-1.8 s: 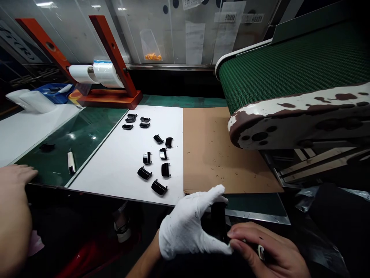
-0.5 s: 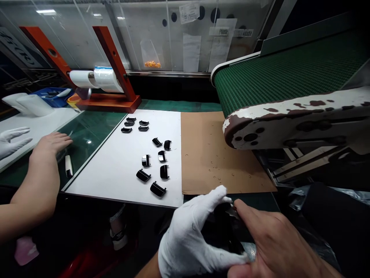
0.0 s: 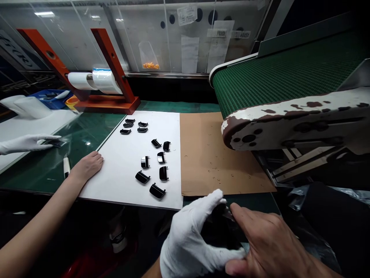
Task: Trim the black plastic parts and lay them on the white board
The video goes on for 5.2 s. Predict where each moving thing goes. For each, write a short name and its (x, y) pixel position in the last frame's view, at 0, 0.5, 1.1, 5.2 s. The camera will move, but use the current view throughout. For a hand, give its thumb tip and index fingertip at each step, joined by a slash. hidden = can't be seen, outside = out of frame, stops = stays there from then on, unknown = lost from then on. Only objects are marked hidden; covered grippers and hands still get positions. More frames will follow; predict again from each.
black plastic part: (221, 226) (219, 224) (218, 221) (142, 150)
cream-handled utility knife: (236, 222) (234, 225) (231, 227) (254, 227)
left hand: (246, 254)/(222, 193) (218, 216)/(215, 202) (242, 248)/(214, 186) (214, 217)/(225, 192)
right hand: (232, 276)/(231, 226) (231, 268)/(232, 228) (235, 265)/(236, 241) (225, 226)/(222, 220)

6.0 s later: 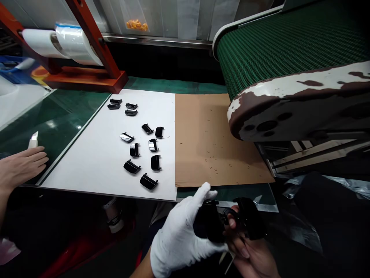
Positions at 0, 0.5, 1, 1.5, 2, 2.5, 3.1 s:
black plastic part: (251, 219) (251, 219) (250, 222) (246, 225) (246, 226) (247, 229) (243, 226)
cream-handled utility knife: (234, 252) (235, 250) (253, 227) (260, 227) (262, 229) (263, 230) (257, 226)
left hand: (226, 246)/(207, 183) (230, 257)/(206, 182) (223, 247)/(206, 180) (221, 251)/(211, 183) (224, 252)/(218, 187) (223, 253)/(221, 188) (216, 246)/(218, 192)
right hand: (243, 223)/(230, 215) (243, 220)/(229, 214) (243, 228)/(233, 214) (241, 228)/(232, 216) (239, 229)/(233, 218) (237, 232)/(234, 222) (235, 228)/(228, 217)

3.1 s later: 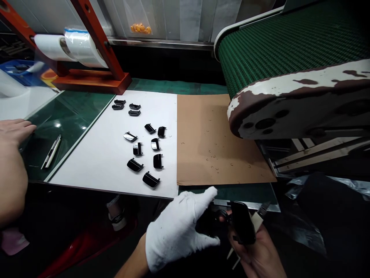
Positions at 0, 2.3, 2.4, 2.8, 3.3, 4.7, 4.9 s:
black plastic part: (207, 221) (200, 241) (194, 214) (192, 174) stops
black plastic part: (243, 222) (217, 246) (238, 234) (228, 205) (218, 224) (211, 254) (207, 233)
black plastic runner: (223, 215) hidden (229, 239) (244, 218) (235, 223) hidden (219, 234)
cream-handled utility knife: (256, 222) hidden (262, 239) (264, 220) (250, 220) (230, 228) (238, 223)
left hand: (216, 242)/(219, 189) (205, 258)/(208, 227) (197, 223)/(201, 195) (195, 185)/(197, 164) (233, 257)/(233, 192) (225, 273)/(217, 225) (215, 247)/(220, 218)

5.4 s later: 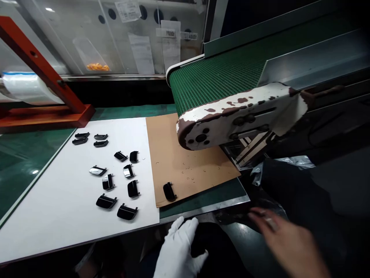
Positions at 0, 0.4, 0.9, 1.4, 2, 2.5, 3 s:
black plastic part: (199, 241) (189, 232) (194, 245) (194, 250) (195, 249) (195, 245) (193, 243)
cream-handled utility knife: (270, 224) (250, 226) (213, 230) (208, 229) (205, 229) (206, 233) (206, 239)
left hand: (197, 250)/(197, 220) (215, 246)/(193, 198) (226, 272)/(195, 205) (225, 276)/(198, 205) (222, 275)/(197, 205) (189, 237)/(184, 215) (191, 239)/(183, 213)
right hand: (252, 212)/(252, 212) (276, 187)/(269, 188) outside/(217, 248) outside/(208, 240) outside/(205, 236) outside/(207, 240) outside/(214, 248)

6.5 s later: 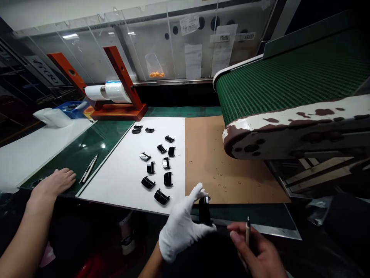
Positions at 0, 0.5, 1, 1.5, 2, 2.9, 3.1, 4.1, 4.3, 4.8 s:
black plastic part: (205, 211) (219, 238) (216, 235) (212, 236) (215, 243) (216, 245) (216, 245) (213, 236) (219, 236) (214, 232)
cream-handled utility knife: hidden (252, 226) (249, 216) (244, 235) (232, 232) (229, 232) (229, 232) (229, 247) hidden hidden
left hand: (213, 227)/(201, 183) outside/(225, 203) (245, 274)/(222, 201) (241, 270)/(215, 200) outside/(217, 203) outside/(218, 206) outside/(218, 205) (245, 271)/(216, 201) outside/(215, 195) outside/(212, 194)

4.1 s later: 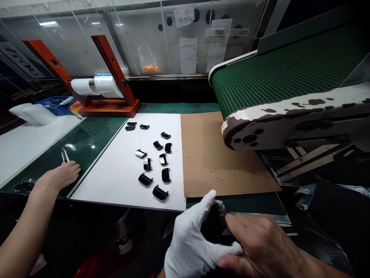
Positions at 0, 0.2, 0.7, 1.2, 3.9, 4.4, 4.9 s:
black plastic part: (215, 224) (221, 222) (217, 218) (209, 210) hidden hidden (129, 201)
cream-handled utility knife: (230, 232) hidden hidden hidden hidden hidden outside
pair of black plastic parts on a runner: hidden hidden hidden hidden outside hidden (256, 238)
left hand: (246, 253)/(216, 191) (253, 258)/(215, 186) (242, 259)/(212, 185) (235, 243)/(207, 181) outside unknown
right hand: (223, 266)/(233, 241) (240, 275)/(246, 245) (248, 220)/(234, 207) (234, 227)/(223, 249) unknown

